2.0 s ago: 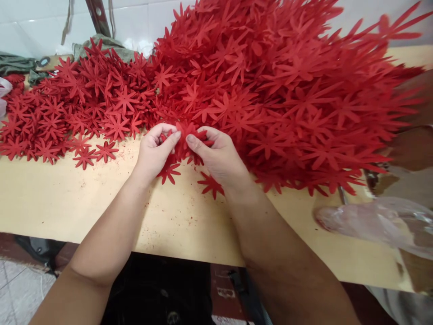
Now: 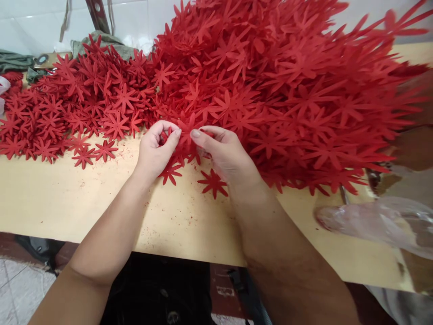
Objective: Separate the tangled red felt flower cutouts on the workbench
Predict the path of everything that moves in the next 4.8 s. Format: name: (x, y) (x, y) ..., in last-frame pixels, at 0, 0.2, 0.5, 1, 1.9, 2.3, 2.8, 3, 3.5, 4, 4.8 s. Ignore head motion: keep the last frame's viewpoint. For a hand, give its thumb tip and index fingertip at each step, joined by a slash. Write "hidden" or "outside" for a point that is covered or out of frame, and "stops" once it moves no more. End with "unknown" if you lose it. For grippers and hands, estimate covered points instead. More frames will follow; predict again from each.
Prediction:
stack of red felt flowers: (187, 132) (186, 132) (190, 128) (186, 134) (197, 132) (191, 132) (186, 135) (192, 132) stops
left hand: (184, 129)/(177, 136) (186, 130)/(179, 135) (192, 129)/(181, 132) (188, 131)/(178, 136) (176, 126)/(170, 118) (196, 137)/(190, 133) (164, 121)/(161, 120) (169, 120)/(165, 121) (185, 135)/(183, 136) (181, 130)/(180, 132) (177, 135)/(179, 131)
right hand: (186, 134)/(191, 139) (182, 135)/(189, 138) (188, 127)/(193, 144) (179, 142)/(188, 148) (190, 134)/(193, 134) (185, 134)/(189, 143) (184, 139)/(188, 135) (188, 131)/(196, 137) (185, 135)/(187, 145) (188, 132)/(191, 143) (193, 126)/(192, 135)

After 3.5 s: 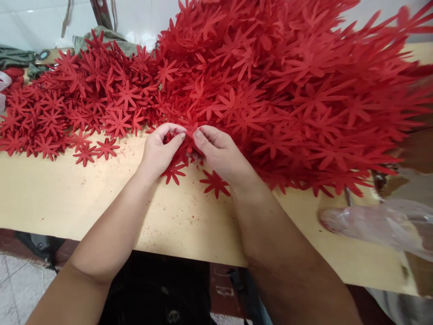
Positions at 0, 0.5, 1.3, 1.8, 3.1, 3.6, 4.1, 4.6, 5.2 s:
stack of red felt flowers: (191, 130) (190, 129) (191, 128) (192, 130) (177, 129) (188, 129) (193, 127) (191, 129) (194, 136)
left hand: (188, 133)/(186, 135) (184, 128)/(182, 130) (179, 134)/(181, 130) (190, 137)/(188, 135) (167, 118)/(164, 127) (182, 120)/(172, 136) (196, 128)/(186, 132) (189, 124)/(184, 133) (193, 132)/(185, 135)
right hand: (188, 134)/(190, 143) (191, 130)/(194, 141) (196, 124)/(195, 134) (190, 128)/(197, 140) (196, 126)/(209, 126) (187, 132)/(185, 138) (189, 129)/(196, 149) (189, 131)/(193, 140) (186, 131)/(196, 147)

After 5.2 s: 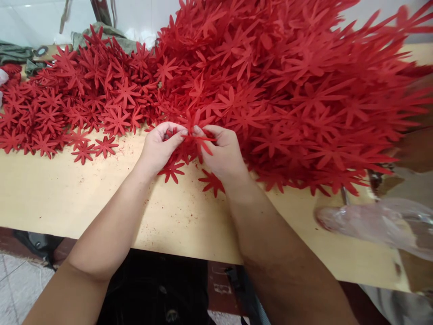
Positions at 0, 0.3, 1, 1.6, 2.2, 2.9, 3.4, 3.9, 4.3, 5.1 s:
stack of red felt flowers: (194, 135) (235, 108) hidden hidden hidden hidden hidden hidden hidden hidden
stack of red felt flowers: hidden (187, 141) (187, 141) (187, 128) (200, 130) (191, 127) (187, 125) (207, 125) (199, 124) (183, 125)
left hand: (193, 130)/(184, 133) (175, 118)/(171, 126) (169, 112)/(166, 113) (187, 125)/(180, 132) (175, 115)/(165, 111) (191, 129)/(186, 135) (171, 120)/(169, 129) (178, 124)/(172, 111) (194, 130)/(191, 122) (169, 118)/(170, 123)
right hand: (186, 129)/(195, 145) (214, 115)/(226, 129) (197, 124)/(202, 133) (185, 135)/(188, 144) (194, 122)/(198, 141) (188, 134)/(195, 133) (188, 134)/(200, 140) (198, 127)/(205, 128) (192, 131)/(199, 135) (207, 119)/(213, 131)

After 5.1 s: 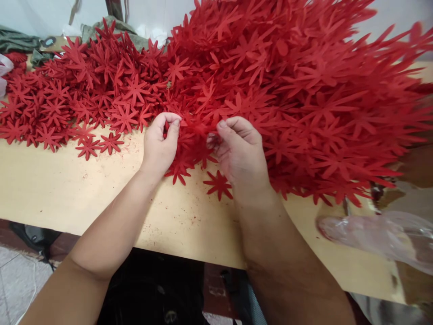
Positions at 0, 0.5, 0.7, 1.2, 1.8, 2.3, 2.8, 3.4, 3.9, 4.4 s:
stack of red felt flowers: (191, 125) (194, 124) (197, 130) (207, 126) (208, 132) (196, 128) hidden hidden hidden hidden
stack of red felt flowers: hidden hidden hidden hidden hidden hidden hidden (189, 130) (189, 134) (202, 134)
left hand: (179, 117)/(179, 123) (186, 117)/(184, 124) (195, 122)/(192, 129) (205, 125)/(195, 127) (208, 128)/(197, 134) (175, 114)/(174, 125) (182, 113)/(185, 113) (188, 131)/(189, 122) (189, 126)/(187, 129) (201, 128)/(198, 123)

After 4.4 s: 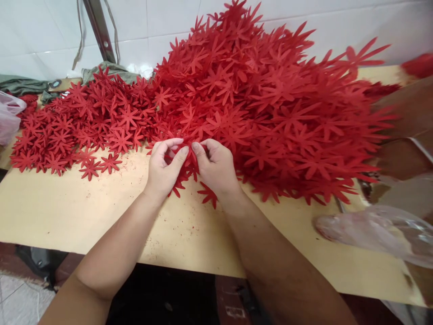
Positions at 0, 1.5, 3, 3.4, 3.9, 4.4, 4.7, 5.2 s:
left hand: (187, 147)/(184, 143) (184, 148)/(185, 147) (192, 150)/(188, 146) (185, 150)/(184, 148) (174, 144)/(172, 138) (186, 149)/(184, 151) (167, 140)/(165, 144) (188, 148)/(187, 146)
right hand: (189, 143)/(193, 156) (184, 148)/(186, 151) (186, 149)/(197, 149) (184, 151)/(189, 151) (190, 146)/(198, 147) (185, 151)/(196, 153) (192, 147)/(200, 151) (190, 147)/(198, 150)

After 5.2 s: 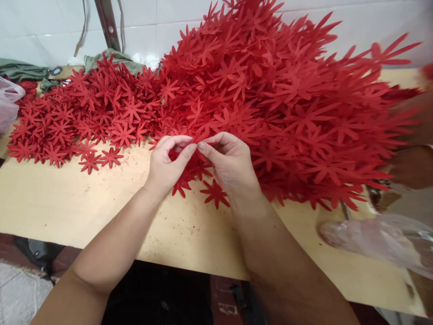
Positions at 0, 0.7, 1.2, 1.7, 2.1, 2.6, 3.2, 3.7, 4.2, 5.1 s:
red felt flower cutout: (90, 162) (90, 162) (90, 162) (90, 162) (90, 162) (90, 162) (90, 162) (90, 162) (90, 162) (143, 125)
stack of red felt flowers: (197, 141) (206, 135) (192, 142) (194, 141) (190, 145) (190, 144) (206, 145) hidden hidden hidden
left hand: (193, 145)/(192, 142) (166, 132)/(163, 137) (182, 137)/(184, 138) (185, 138)/(183, 149) (185, 142)/(179, 150) (190, 140)/(178, 156) (204, 147)/(189, 162) (201, 150)/(193, 161) (210, 165)/(212, 157) (196, 157)/(199, 150)
right hand: (196, 143)/(204, 147) (209, 136)/(215, 142) (199, 146)/(206, 141) (211, 143)/(212, 142) (207, 139)/(214, 123) (184, 149)/(190, 147) (201, 145)/(213, 145) unknown

